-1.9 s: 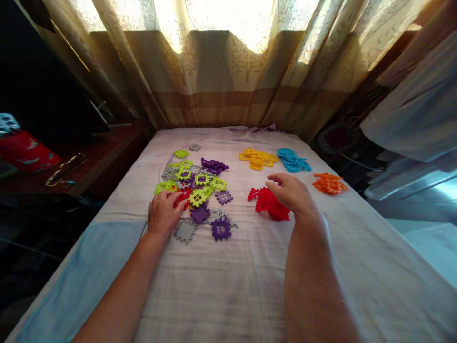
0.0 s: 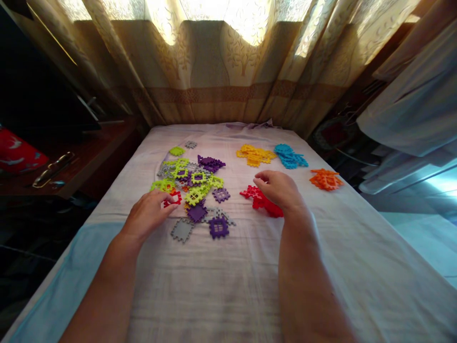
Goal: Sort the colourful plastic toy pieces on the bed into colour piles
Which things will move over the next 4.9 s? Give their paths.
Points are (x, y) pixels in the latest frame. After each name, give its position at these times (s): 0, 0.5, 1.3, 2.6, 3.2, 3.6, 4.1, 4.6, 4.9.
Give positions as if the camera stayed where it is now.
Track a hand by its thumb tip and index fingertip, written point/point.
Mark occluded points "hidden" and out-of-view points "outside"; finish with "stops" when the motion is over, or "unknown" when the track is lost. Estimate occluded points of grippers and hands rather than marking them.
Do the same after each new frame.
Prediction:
red plastic frame tile: (172, 199) (211, 200) hidden hidden hidden hidden hidden hidden hidden
pile of red tiles: (266, 203) (266, 203) (267, 197) (290, 179) stops
heap of mixed-colour tiles: (189, 181) (189, 181) (189, 181) (189, 181) (189, 181) (192, 182) (190, 199) (188, 207) (188, 207)
left hand: (177, 204)/(174, 206) (211, 208)/(212, 205) (209, 211)/(213, 206) (206, 206)/(208, 201) (181, 149)/(181, 146) (191, 151)/(191, 148) (184, 166)/(188, 166) (180, 158)/(180, 154) (181, 160)/(179, 153)
right hand: (256, 180)/(254, 179) (213, 198)/(209, 197) (240, 205)/(238, 193) (237, 185)/(235, 177) (210, 164)/(213, 157) (204, 171)/(205, 163) (211, 163)/(209, 164) (192, 153)/(191, 148) (195, 147)/(195, 148)

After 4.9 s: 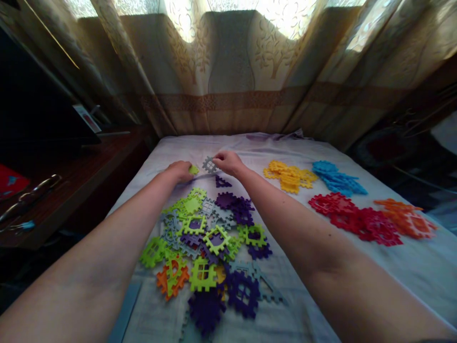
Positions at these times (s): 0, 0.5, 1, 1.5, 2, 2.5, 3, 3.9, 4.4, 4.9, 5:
small grey tile: (210, 165) (216, 189) (230, 204) (230, 204) hidden hidden hidden hidden hidden hidden hidden
lime green solid tile: (193, 171) (199, 194) (210, 211) (210, 211) (210, 211) hidden hidden hidden hidden hidden hidden
heap of mixed-colour tiles: (204, 243) (205, 242) (204, 252) (204, 252) (213, 263) (222, 277) stops
purple window tile: (243, 293) (243, 293) (243, 293) (243, 293) (243, 293) outside (333, 300) (362, 320) hidden hidden hidden
purple solid square tile: (206, 310) (206, 310) (206, 310) (206, 310) (206, 310) (221, 311) (228, 324) (245, 342) (331, 275) (341, 286) (343, 289)
left hand: (194, 177)/(192, 169) (197, 200)/(202, 185) (189, 172)/(189, 171) (180, 177)/(179, 173) (196, 236)/(190, 215) (226, 332)/(202, 271) (231, 342)/(215, 280) outside/(236, 303) (218, 335)/(218, 298) (210, 329)/(212, 297) (210, 328)/(211, 297)
right hand: (214, 163)/(213, 164) (219, 187)/(216, 189) (242, 195)/(239, 203) (235, 207)/(229, 198) (251, 236)/(246, 220) (258, 329)/(258, 285) (304, 287)/(314, 265) (267, 341)/(256, 322) (352, 275)/(341, 266) (328, 278)/(314, 261) (298, 275)/(290, 259)

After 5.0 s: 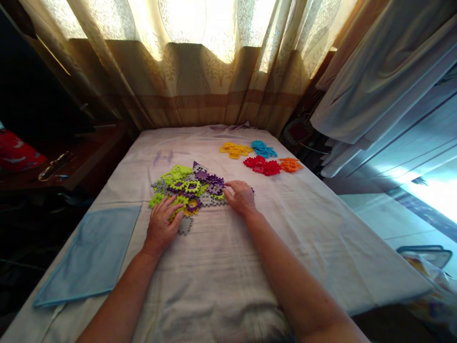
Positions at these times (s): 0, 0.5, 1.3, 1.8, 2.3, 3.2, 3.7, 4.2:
purple lattice tile: hidden hidden hidden hidden (222, 193) (254, 179) (247, 185) hidden
lime green frame tile: (218, 192) (218, 193) (218, 194) (209, 206) stops
right hand: (226, 189)/(224, 185) (214, 195)/(216, 185) (226, 194)/(225, 193) (216, 199)/(212, 198) (228, 198)/(224, 194) (260, 177)/(257, 178) (254, 184)/(253, 186) (223, 188)/(223, 185)

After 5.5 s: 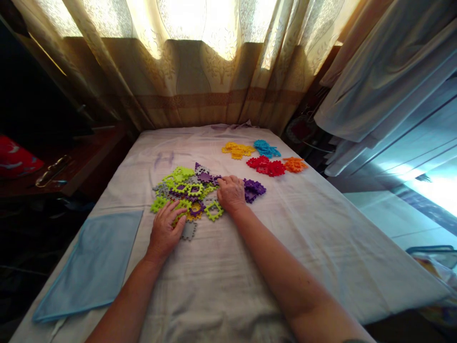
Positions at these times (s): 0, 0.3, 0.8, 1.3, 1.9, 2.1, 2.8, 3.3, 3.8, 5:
purple triangle tile: (216, 180) (216, 180) (243, 183) (242, 183) (240, 183) (240, 183) (240, 183) hidden hidden hidden
purple solid tile: (204, 177) (204, 177) (204, 177) (204, 177) (206, 177) (212, 174) (255, 186) hidden hidden hidden
purple triangle tile: hidden hidden hidden hidden hidden hidden (220, 180) (220, 180) (217, 180) (238, 187)
right hand: (220, 189)/(218, 184) (216, 186)/(216, 187) (250, 192)/(249, 190) (218, 188)/(216, 186) (208, 182)/(209, 181) (219, 174)/(218, 175) (263, 184)/(262, 183) (237, 184)/(234, 183) (224, 183)/(222, 184) (201, 196)/(199, 186)

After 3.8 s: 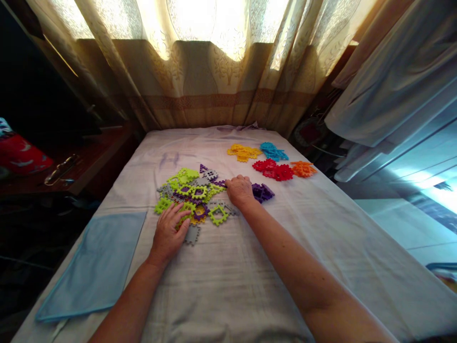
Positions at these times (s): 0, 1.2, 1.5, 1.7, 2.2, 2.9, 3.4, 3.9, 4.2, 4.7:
purple triangle tile: (222, 183) (243, 191) hidden hidden hidden hidden hidden hidden hidden hidden
purple solid tile: hidden (192, 198) (192, 198) (192, 198) (190, 201) (242, 192) (243, 193) (243, 193) hidden hidden
purple ring tile: (201, 211) (201, 211) (201, 211) (201, 211) (201, 211) (201, 211) (201, 211) (200, 211) (224, 192) (254, 194)
left hand: (187, 219)/(189, 213) (187, 220)/(190, 213) (187, 218)/(188, 209) (185, 217)/(179, 200) (186, 217)/(183, 204) (184, 218)/(185, 207) stops
right hand: (229, 186)/(227, 187) (205, 199)/(203, 189) (203, 196)/(201, 192) (203, 192)/(201, 192) (198, 205)/(196, 201) (248, 186)/(246, 188) (212, 207)/(212, 205) (199, 219)/(199, 216) (222, 199)/(222, 198) (256, 191)/(256, 192)

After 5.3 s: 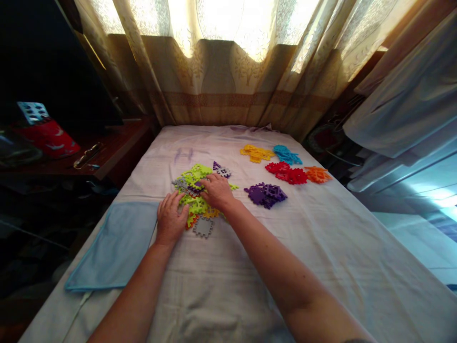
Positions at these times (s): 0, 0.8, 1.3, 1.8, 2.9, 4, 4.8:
purple solid tile: (198, 187) (198, 185) (197, 186) (204, 179) (257, 194) hidden hidden
right hand: (201, 193)/(199, 184) (195, 190)/(204, 183) (195, 192)/(202, 185) (208, 182)/(208, 182) (261, 189)/(256, 188) (221, 176)/(221, 172) (222, 178)/(221, 173)

